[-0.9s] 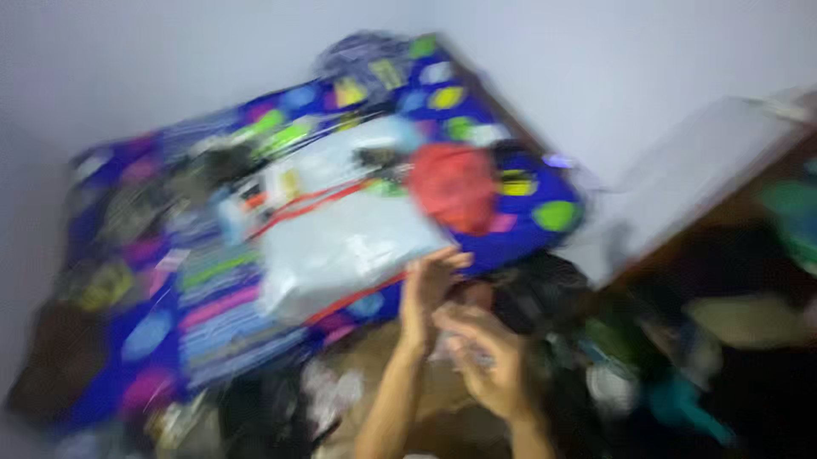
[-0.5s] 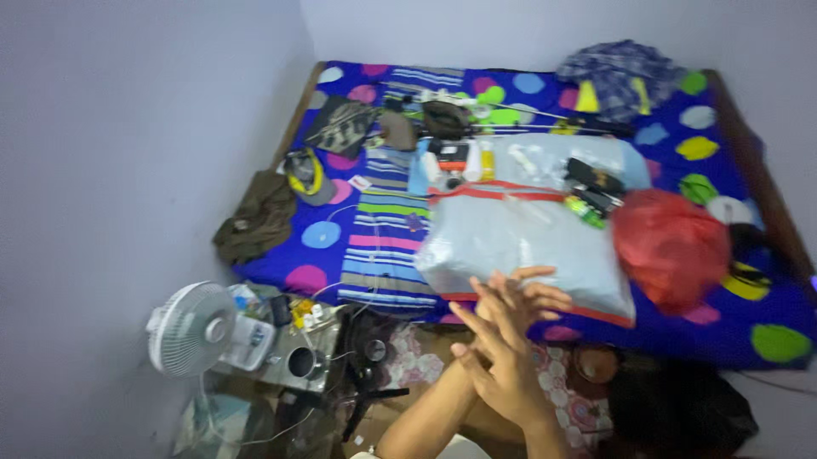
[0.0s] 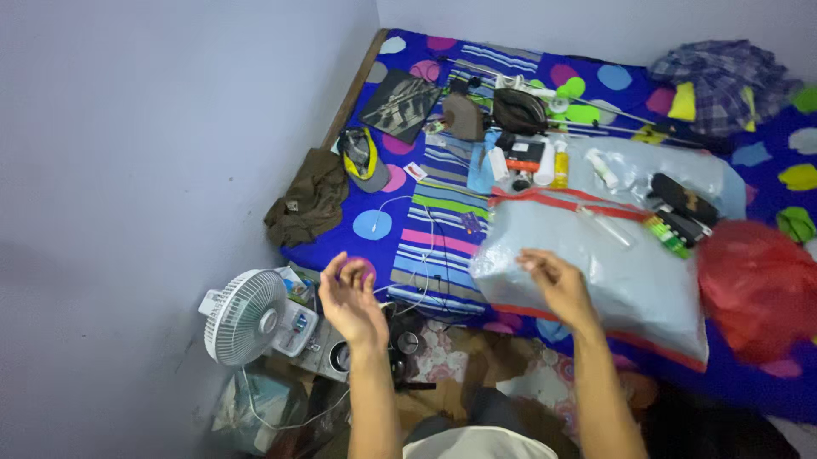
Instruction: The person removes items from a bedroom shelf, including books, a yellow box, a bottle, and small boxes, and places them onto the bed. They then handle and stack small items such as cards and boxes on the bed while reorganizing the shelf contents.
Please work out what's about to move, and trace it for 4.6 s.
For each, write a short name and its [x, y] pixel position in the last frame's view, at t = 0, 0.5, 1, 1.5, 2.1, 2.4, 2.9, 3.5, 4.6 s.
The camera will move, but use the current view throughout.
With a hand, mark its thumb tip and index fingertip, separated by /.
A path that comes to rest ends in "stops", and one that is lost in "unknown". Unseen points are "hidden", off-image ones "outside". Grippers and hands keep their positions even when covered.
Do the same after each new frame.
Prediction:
purple card: [472, 223] [468, 216] hidden hidden [429, 153] [429, 172] [444, 183] [480, 255] [661, 373]
white card with red print: [415, 171] [415, 171] [415, 171] [405, 173] [425, 146] [423, 166] [434, 175] [472, 236] hidden
green patterned card: [434, 126] [434, 126] [434, 126] [434, 126] [433, 144] [433, 154] [432, 175] [469, 227] hidden
left hand: [323, 275]/[345, 255] [343, 223]/[359, 221] [368, 166]/[377, 169] [365, 160]/[372, 165] [380, 212]/[380, 212] [390, 212]/[390, 213] [403, 198]/[400, 199] [460, 253]/[481, 253] [652, 322]/[683, 351]
right hand: [524, 263]/[518, 252] [457, 211]/[466, 200] [437, 198]/[445, 181] [403, 179]/[405, 167] [433, 162]/[428, 124] [431, 180]/[425, 153] [433, 191]/[438, 179] [472, 275]/[486, 225] [652, 406]/[684, 332]

